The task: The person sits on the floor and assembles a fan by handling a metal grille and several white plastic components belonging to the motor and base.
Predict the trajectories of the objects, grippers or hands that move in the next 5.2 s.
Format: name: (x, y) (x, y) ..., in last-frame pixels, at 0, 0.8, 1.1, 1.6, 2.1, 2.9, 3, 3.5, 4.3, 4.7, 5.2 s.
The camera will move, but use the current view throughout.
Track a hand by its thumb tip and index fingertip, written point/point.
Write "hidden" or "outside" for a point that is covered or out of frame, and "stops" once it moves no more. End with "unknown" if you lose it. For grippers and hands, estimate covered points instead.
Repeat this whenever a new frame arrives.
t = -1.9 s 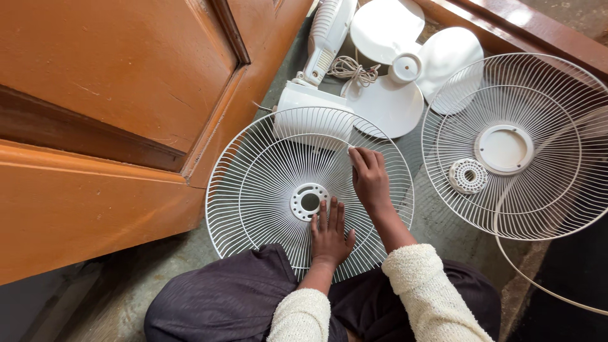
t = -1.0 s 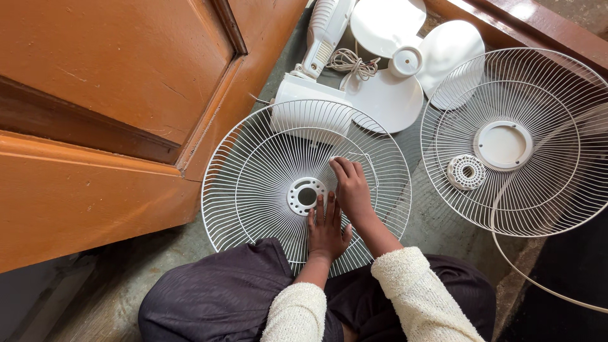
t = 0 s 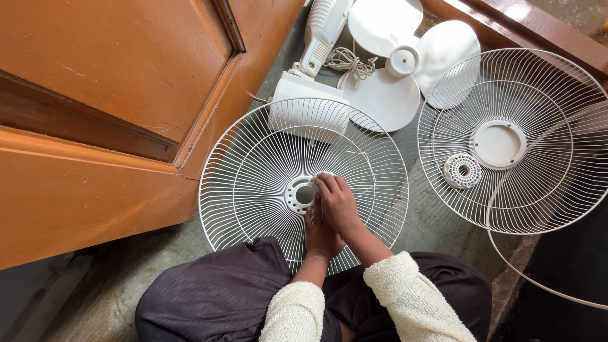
small white cleaning cloth: (321, 176) (332, 165) (339, 155) (342, 145) (344, 144) (393, 190) (390, 196) (379, 231) (378, 216) (375, 199) (364, 198)
left hand: (343, 228)/(335, 198) (347, 225)/(336, 198) (347, 225)/(337, 198) (348, 223)/(337, 198) (347, 225)/(337, 199) (350, 222)/(335, 196) (350, 218)/(328, 195) (341, 212)/(335, 196) (339, 224)/(331, 202) stops
right hand: (321, 192)/(317, 178) (336, 186)/(326, 165) (344, 169)/(335, 153) (352, 157)/(341, 143) (348, 157)/(338, 143) (400, 195)/(389, 183) (399, 203)/(388, 190) (380, 241)/(377, 229) (381, 224)/(377, 211) (374, 201)/(378, 193) (362, 199)/(364, 190)

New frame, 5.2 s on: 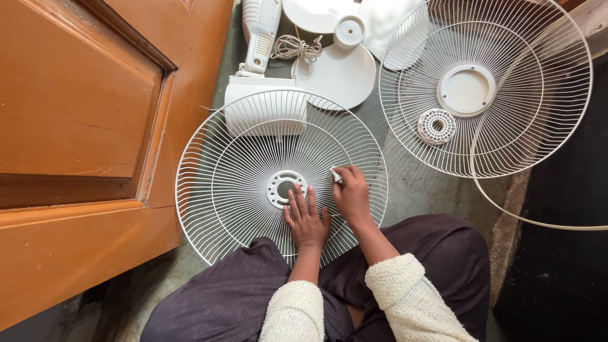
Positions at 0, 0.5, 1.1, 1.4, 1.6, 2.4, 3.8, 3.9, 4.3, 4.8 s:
small white cleaning cloth: (336, 176) (322, 175) (316, 180) (320, 176) (324, 174) (336, 170) (345, 166) (344, 166) (339, 167) (324, 171)
right hand: (335, 177)/(335, 168) (323, 192)/(320, 176) (318, 199)/(313, 180) (324, 197)/(319, 175) (328, 196)/(323, 173) (339, 192)/(335, 168) (344, 171)/(345, 160) (344, 171)/(344, 160) (343, 176)/(339, 162) (329, 182)/(323, 169)

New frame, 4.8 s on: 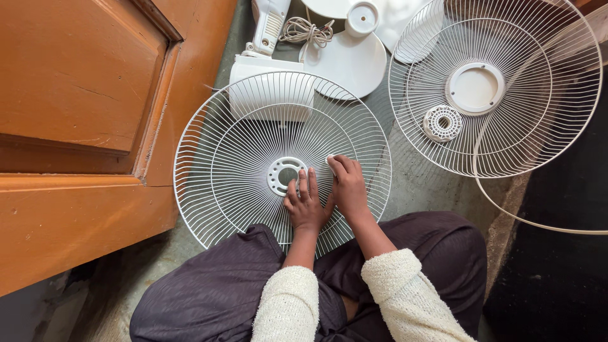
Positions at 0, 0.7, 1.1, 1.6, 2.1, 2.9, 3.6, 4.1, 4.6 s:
small white cleaning cloth: (330, 160) (317, 164) (316, 166) (324, 163) (330, 161) (346, 156) (347, 150) (335, 154) (325, 158)
right hand: (334, 171)/(329, 157) (323, 179)/(314, 164) (321, 181)/(314, 165) (332, 181)/(323, 162) (337, 179)/(330, 159) (351, 175)/(345, 154) (354, 162)/(348, 148) (341, 172)/(334, 153) (329, 177)/(322, 158)

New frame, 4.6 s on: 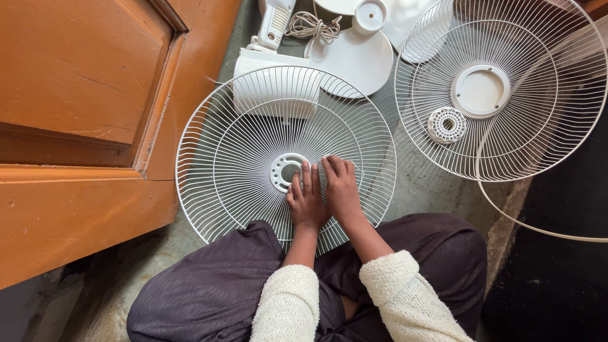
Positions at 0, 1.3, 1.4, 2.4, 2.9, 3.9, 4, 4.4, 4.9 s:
small white cleaning cloth: (327, 158) (337, 154) (339, 153) (385, 137) (382, 143) (384, 184) (380, 187) (372, 180) (344, 176)
right hand: (331, 177)/(324, 158) (344, 170)/(340, 151) (346, 170)/(341, 151) (384, 149)/(384, 136) (386, 156)/(382, 141) (388, 195)/(384, 180) (384, 196)/(382, 184) (375, 188)/(374, 176) (347, 180)/(353, 175)

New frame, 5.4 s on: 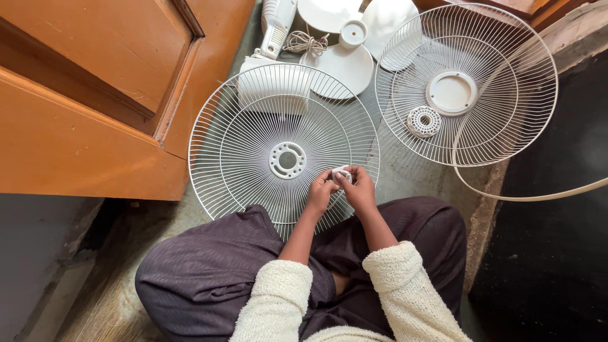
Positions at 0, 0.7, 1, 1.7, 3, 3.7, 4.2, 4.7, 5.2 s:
small white cleaning cloth: (341, 175) (342, 174) (347, 165) (330, 160) hidden (336, 159) (349, 157) (343, 155) (333, 156)
left hand: (335, 182)/(340, 171) (333, 175)/(333, 173) (315, 175)/(311, 162) (312, 177)/(305, 160) (313, 176)/(299, 160) (312, 177)/(305, 158) stops
right hand: (338, 175)/(345, 169) (340, 176)/(343, 169) (347, 165)/(348, 159) (332, 164)/(329, 156) (312, 168)/(304, 159) (338, 162)/(338, 154) (348, 158)/(350, 155) (345, 159)/(342, 151) (337, 159)/(334, 153)

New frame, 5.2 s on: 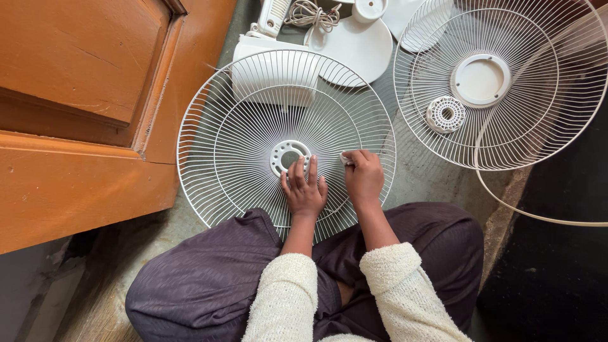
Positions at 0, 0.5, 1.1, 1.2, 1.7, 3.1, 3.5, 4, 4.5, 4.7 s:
small white cleaning cloth: (345, 158) (337, 159) (329, 160) (326, 160) hidden (364, 150) (362, 152) (351, 152) (340, 155) (338, 155)
right hand: (349, 161)/(345, 154) (340, 161)/(337, 155) (332, 163)/(327, 156) (329, 163)/(324, 156) (325, 168)/(316, 158) (363, 150)/(360, 145) (361, 151)/(364, 149) (353, 154)/(353, 150) (339, 154)/(340, 150) (338, 154)/(339, 150)

